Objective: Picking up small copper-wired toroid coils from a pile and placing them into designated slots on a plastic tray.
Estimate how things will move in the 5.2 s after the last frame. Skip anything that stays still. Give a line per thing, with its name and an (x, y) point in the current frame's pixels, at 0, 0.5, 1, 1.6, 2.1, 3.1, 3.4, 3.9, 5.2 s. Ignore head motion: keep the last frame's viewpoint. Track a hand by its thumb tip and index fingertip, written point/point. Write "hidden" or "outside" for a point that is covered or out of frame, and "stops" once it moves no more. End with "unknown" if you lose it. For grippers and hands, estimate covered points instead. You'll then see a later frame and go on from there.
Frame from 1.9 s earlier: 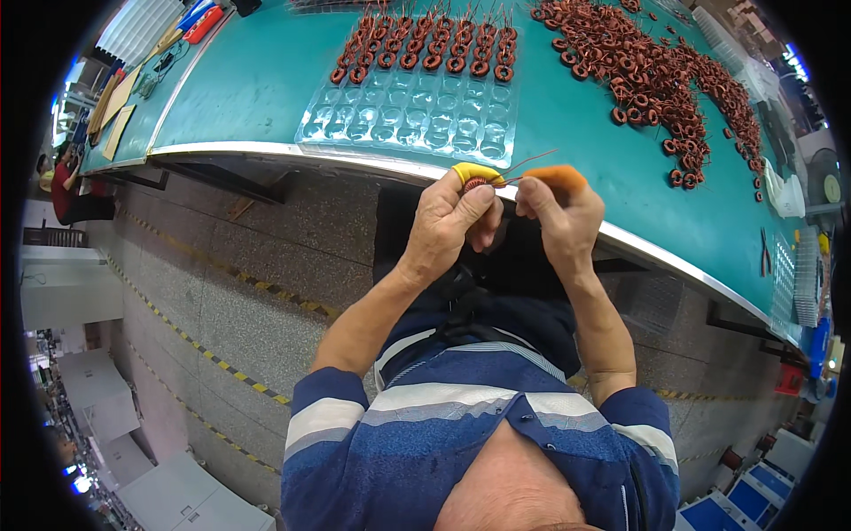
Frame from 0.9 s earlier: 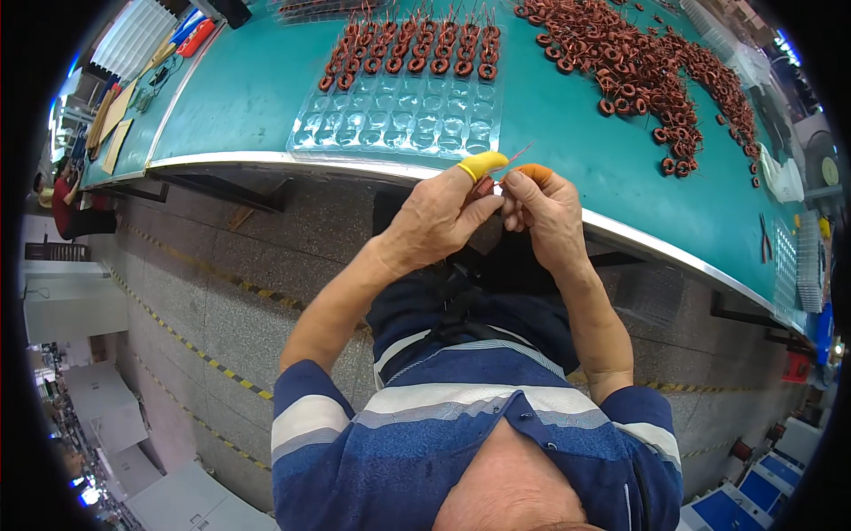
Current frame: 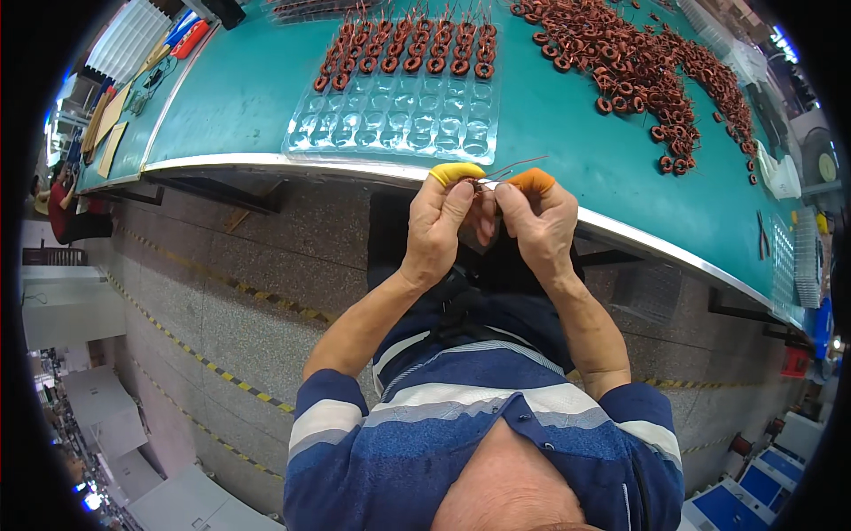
copper toroid coil: (471, 187) (463, 194) (464, 201) (447, 200) (452, 211) (357, 75) stops
left hand: (464, 183)/(480, 172) (466, 187)/(482, 176) (475, 204)/(484, 187) (462, 208)/(470, 187) (468, 221)/(475, 205) (403, 227)/(409, 218) (411, 231)/(417, 225) (407, 244)/(415, 240) (507, 141)/(499, 111)
right hand: (506, 182)/(499, 193) (496, 191)/(502, 193) (501, 189)/(496, 184) (512, 194)/(539, 157) (481, 208)/(490, 195) (372, 61)/(376, 54) (381, 36)/(372, 23) (596, 69)/(599, 60) (523, 123)/(522, 122)

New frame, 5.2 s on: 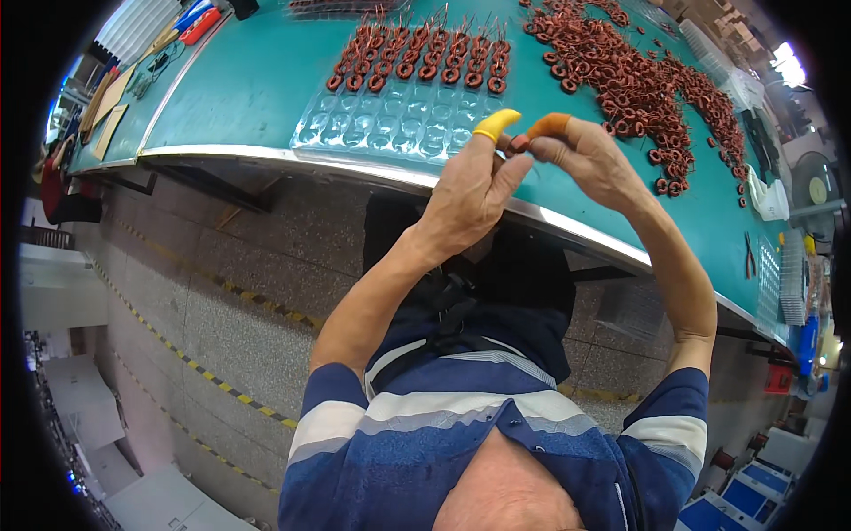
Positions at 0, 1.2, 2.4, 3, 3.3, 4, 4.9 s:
copper toroid coil: (517, 143) (493, 185) (454, 186) (461, 187) (458, 194) (461, 205) (474, 215)
left hand: (520, 157)/(513, 128) (514, 202)/(502, 161) (470, 188)/(475, 180) (481, 198)/(475, 177) (473, 201)/(475, 184) (474, 203)/(479, 202) (483, 231)/(478, 202)
right hand: (535, 141)/(532, 139) (523, 170)/(520, 162) (511, 181)/(503, 181) (509, 190)/(494, 197) (514, 178)/(500, 180) (512, 191)/(496, 193) (504, 195)/(495, 211)

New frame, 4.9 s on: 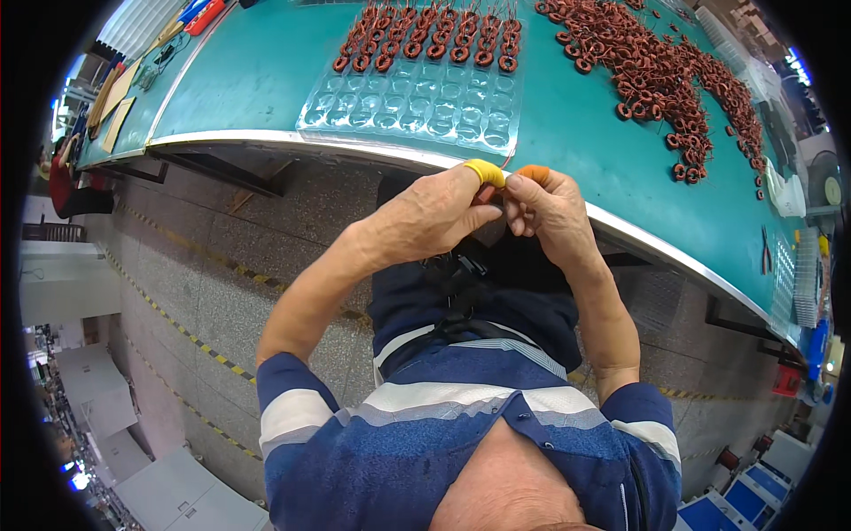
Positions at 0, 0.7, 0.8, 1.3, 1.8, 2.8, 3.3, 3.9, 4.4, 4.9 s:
copper toroid coil: (484, 194) (501, 210) (501, 208) (490, 201) (483, 192) (473, 191) (432, 42) (405, 65) stops
left hand: (493, 211)/(488, 181) (510, 230)/(505, 199) (512, 226)/(512, 196) (490, 201)/(504, 183) (483, 185)/(499, 189) (473, 186)/(479, 176) (388, 197)/(404, 190) (380, 215)/(387, 208) (398, 218)/(403, 214) (400, 224)/(404, 221)
right hand: (515, 174)/(506, 190) (526, 209)/(532, 211) (536, 201)/(535, 204) (517, 192)/(514, 163) (541, 176)/(533, 161) (492, 195)/(499, 175) (429, 31)/(430, 25) (464, 49)/(471, 34) (675, 109)/(682, 102) (658, 80)/(662, 77)

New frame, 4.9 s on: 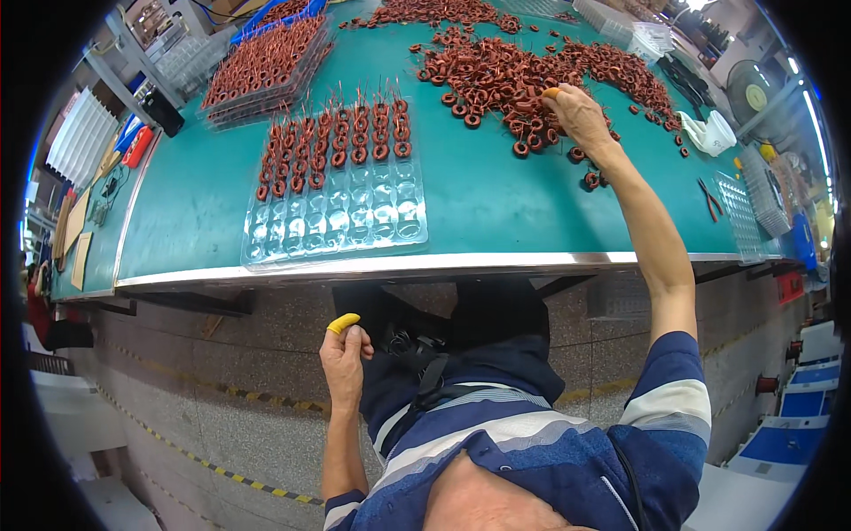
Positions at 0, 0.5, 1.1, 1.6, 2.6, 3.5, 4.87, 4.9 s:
copper toroid coil: hidden hidden (517, 160) (518, 149) (480, 161) (428, 280) (398, 265) (397, 263)
left hand: (354, 325)/(358, 321) (370, 311)/(376, 306) (377, 318)/(382, 314) (382, 318)/(387, 314) (391, 314)/(396, 305) (440, 290)/(424, 263) (408, 269)/(400, 250) (408, 270)/(399, 251)
right hand: (545, 99)/(549, 94) (550, 98)/(552, 95) (535, 113)/(537, 106) (512, 149)/(513, 123) (496, 153)/(489, 145) (428, 249)/(428, 249) (425, 240)/(423, 235) (425, 241)/(424, 237)

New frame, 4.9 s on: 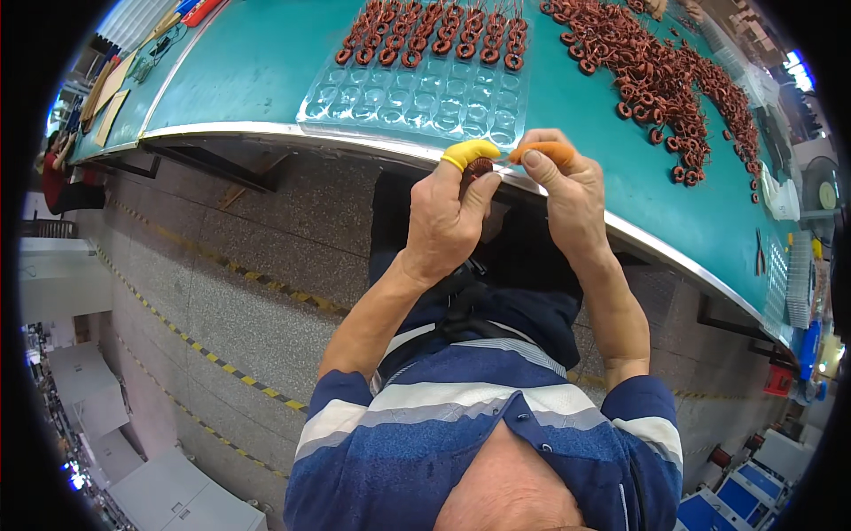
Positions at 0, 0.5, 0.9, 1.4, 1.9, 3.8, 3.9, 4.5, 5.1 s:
copper toroid coil: (479, 167) (473, 170) (465, 169) (469, 167) (460, 179) (478, 206) stops
left hand: (494, 175)/(490, 154) (490, 176)/(486, 161) (478, 177)/(482, 158) (484, 179)/(482, 151) (474, 190)/(474, 170) (493, 210)/(496, 213) (488, 203)/(492, 204) (486, 222)/(485, 198) (486, 215)/(482, 195)
right hand: (524, 152)/(521, 149) (521, 170)/(528, 161) (529, 156)/(517, 145) (514, 173)/(504, 177) (513, 169)/(510, 147) (519, 166)/(506, 174) (534, 166)/(522, 165) (506, 191)/(498, 202) (505, 198)/(503, 203)

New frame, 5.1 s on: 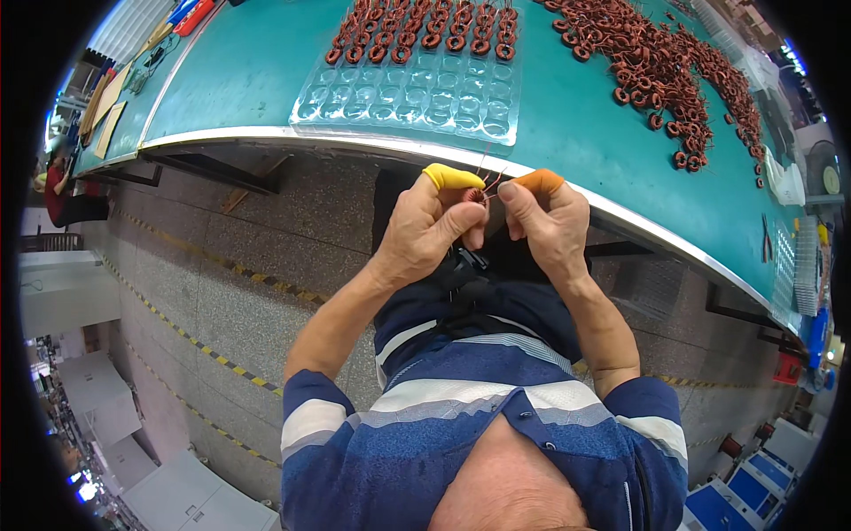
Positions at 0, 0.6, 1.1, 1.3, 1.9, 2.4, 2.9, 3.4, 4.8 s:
copper toroid coil: (475, 199) (475, 193) (479, 191) (476, 187) (462, 187) (440, 182) (416, 162) (424, 45) (431, 53)
left hand: (483, 208)/(480, 187) (479, 197)/(487, 177) (487, 187)/(497, 182) (479, 181)/(491, 175) (471, 182)/(469, 166) (455, 182)/(459, 171) (433, 167)/(436, 149) (416, 189)/(425, 175) (446, 206)/(455, 196)
right hand: (503, 190)/(502, 195) (499, 180)/(510, 169) (500, 181)/(517, 153) (501, 169)/(510, 147) (512, 169)/(526, 147) (479, 169)/(483, 156) (455, 140)/(459, 129) (435, 30)/(440, 23) (635, 96)/(630, 84)

